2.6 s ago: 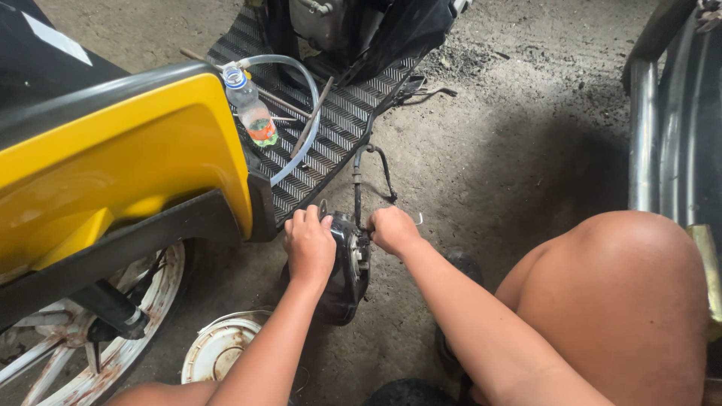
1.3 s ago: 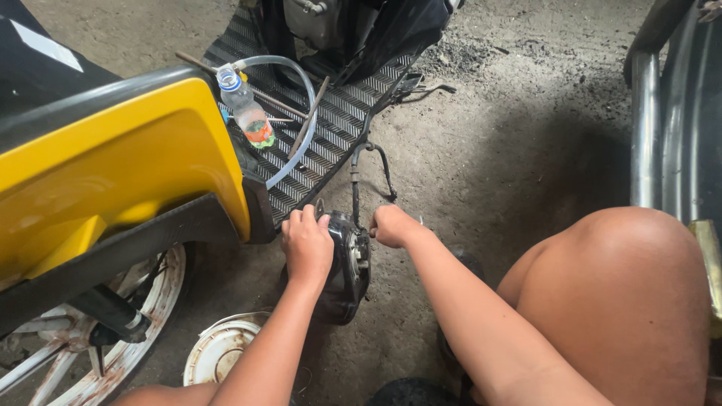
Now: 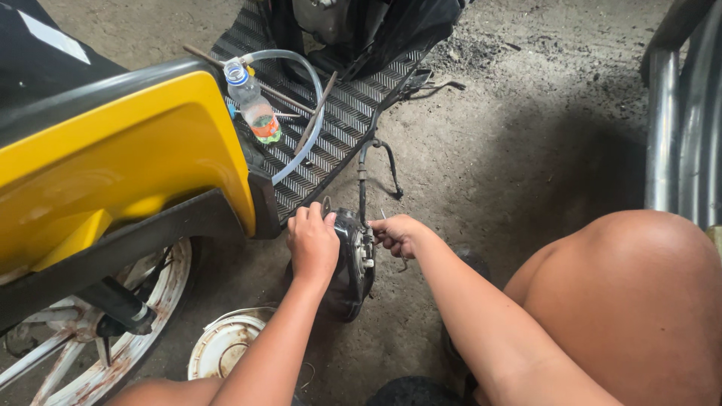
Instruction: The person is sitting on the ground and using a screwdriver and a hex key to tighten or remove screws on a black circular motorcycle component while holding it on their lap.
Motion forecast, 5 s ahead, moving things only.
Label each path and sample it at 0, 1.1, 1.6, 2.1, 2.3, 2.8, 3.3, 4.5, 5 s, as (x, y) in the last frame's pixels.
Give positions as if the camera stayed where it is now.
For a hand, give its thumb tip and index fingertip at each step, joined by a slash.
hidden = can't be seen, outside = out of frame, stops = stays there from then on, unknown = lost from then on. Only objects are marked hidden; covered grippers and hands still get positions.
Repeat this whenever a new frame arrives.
L-shaped metal wrench: (393, 240) (384, 240) (380, 230) (380, 228) (378, 228) (379, 229) (378, 232) (378, 232) (388, 191)
right hand: (368, 222)/(374, 233) (380, 239)/(371, 225) (382, 233)/(373, 227) (381, 232)/(370, 227) (382, 233)/(371, 228) (380, 229)/(375, 226) (376, 232)/(377, 229) (380, 232)/(371, 229) (375, 189)/(376, 184)

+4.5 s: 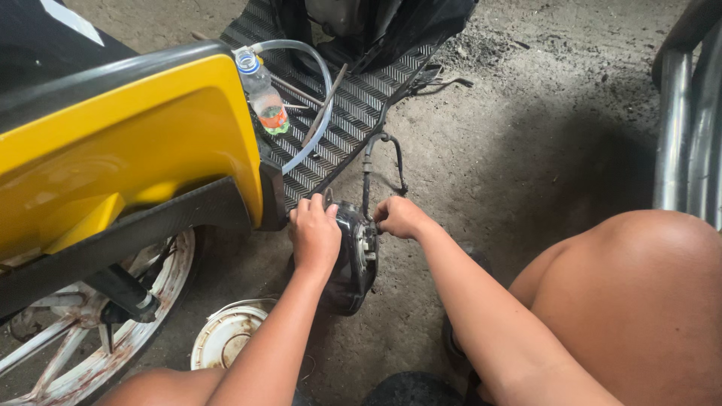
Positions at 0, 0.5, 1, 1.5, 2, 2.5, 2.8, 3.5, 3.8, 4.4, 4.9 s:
L-shaped metal wrench: (382, 227) (396, 185) (374, 124) (367, 116) (374, 173) (382, 230) (377, 234) (373, 234) (375, 234) (398, 231) (415, 224)
right hand: (384, 227)/(376, 223) (383, 183)/(383, 178) (321, 146)/(321, 139) (318, 152)/(320, 143) (359, 136)/(337, 132) (397, 231)/(388, 228) (388, 236)/(382, 234) (381, 238)/(386, 234) (381, 240)/(387, 231) (372, 239)/(381, 233) (361, 239)/(363, 232)

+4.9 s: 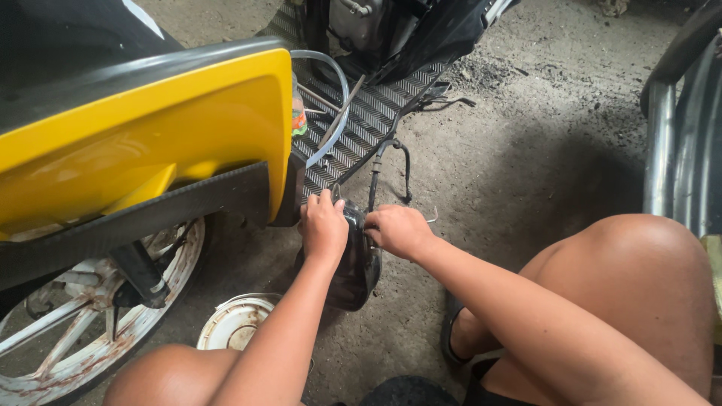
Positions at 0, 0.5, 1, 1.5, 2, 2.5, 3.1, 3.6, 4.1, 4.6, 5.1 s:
L-shaped metal wrench: (420, 222) (432, 200) (394, 146) (390, 198) (386, 250) (377, 262) (378, 264) (377, 268) stops
right hand: (368, 234)/(370, 228) (376, 201)/(379, 197) (342, 146)/(347, 142) (343, 122)/(342, 124) (394, 252)/(387, 246) (381, 265)/(374, 260) (382, 266)/(374, 262) (387, 268)/(375, 266) (379, 272)/(378, 275) (380, 272)/(382, 283) (383, 272)/(381, 271)

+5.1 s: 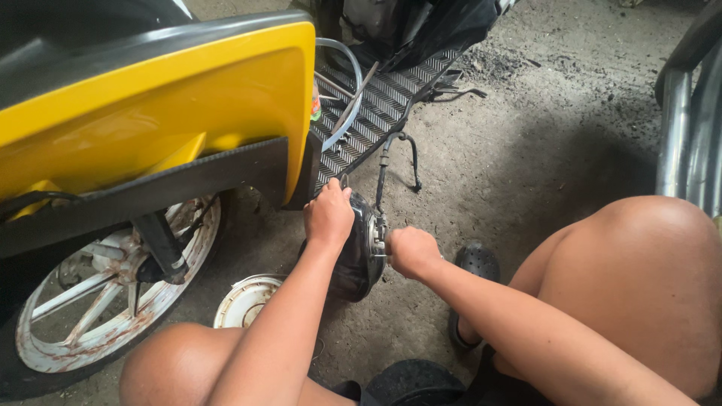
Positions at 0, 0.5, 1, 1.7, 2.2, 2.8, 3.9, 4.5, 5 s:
L-shaped metal wrench: (384, 256) (382, 255) (382, 255) (415, 255) (408, 256) (421, 253) (421, 250) (420, 249) (416, 185)
left hand: (348, 189)/(338, 192) (346, 189)/(335, 193) (347, 193)/(334, 192) (371, 239)/(323, 173) stops
right hand: (393, 257)/(391, 256) (385, 260)/(390, 256) (384, 256)/(383, 256) (379, 258)/(382, 255) (378, 260)/(386, 258) (384, 258)/(382, 254) (374, 262)/(377, 257) (373, 259)/(376, 255) (376, 192)/(380, 188)

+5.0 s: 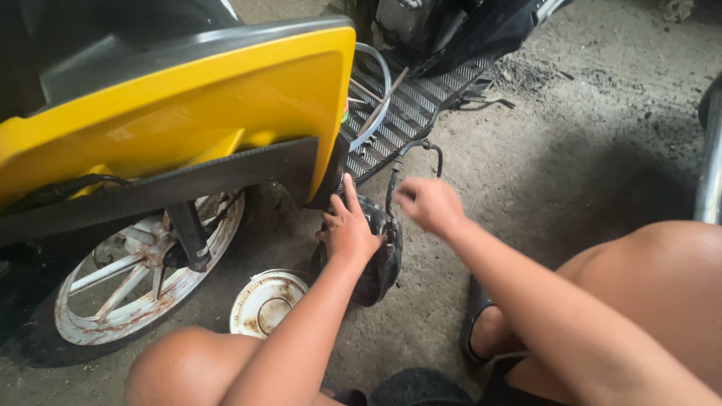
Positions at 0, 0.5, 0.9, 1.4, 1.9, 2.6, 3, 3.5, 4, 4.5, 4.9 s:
L-shaped metal wrench: (436, 194) (437, 132) (429, 122) (420, 110) (395, 120) stops
left hand: (386, 240)/(342, 174) (384, 238)/(342, 171) (386, 237)/(344, 170) (386, 237)/(344, 171) (385, 239)/(340, 174) (383, 246)/(339, 175) (381, 250)/(338, 175) stops
right hand: (396, 197)/(400, 194) (377, 135)/(379, 129) (385, 110)/(377, 105) (387, 125)/(374, 119) (425, 151)/(432, 146) (382, 225)/(394, 210) (384, 226)/(390, 215) (385, 225)/(388, 212) (383, 225)/(387, 212) (384, 223)/(385, 207) (382, 222)/(395, 208)

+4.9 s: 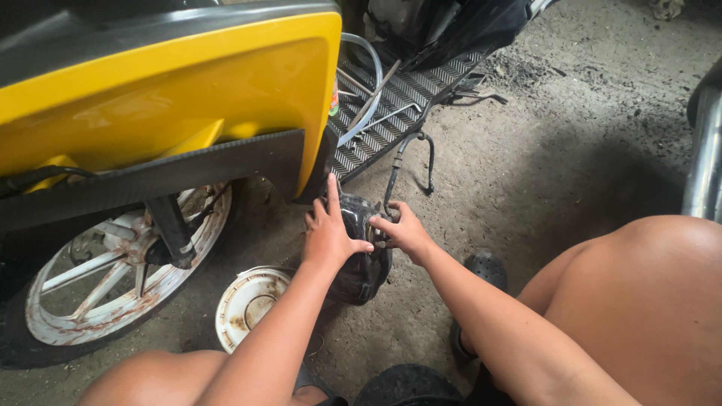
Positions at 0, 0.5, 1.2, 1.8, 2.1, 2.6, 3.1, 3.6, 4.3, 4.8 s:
left hand: (370, 251)/(327, 175) (371, 251)/(331, 178) (377, 263)/(379, 214) (368, 255)/(364, 214) (369, 252)/(367, 209) (377, 252)/(382, 201) (377, 242)/(378, 207) stops
right hand: (373, 220)/(388, 205) (384, 229)/(390, 205) (385, 233)/(387, 208) (387, 225)/(383, 208) (382, 223)/(382, 208) (376, 224)/(378, 209) (383, 213)/(378, 215) (387, 211)/(382, 217) (377, 214)/(382, 221) (377, 216)/(382, 229)

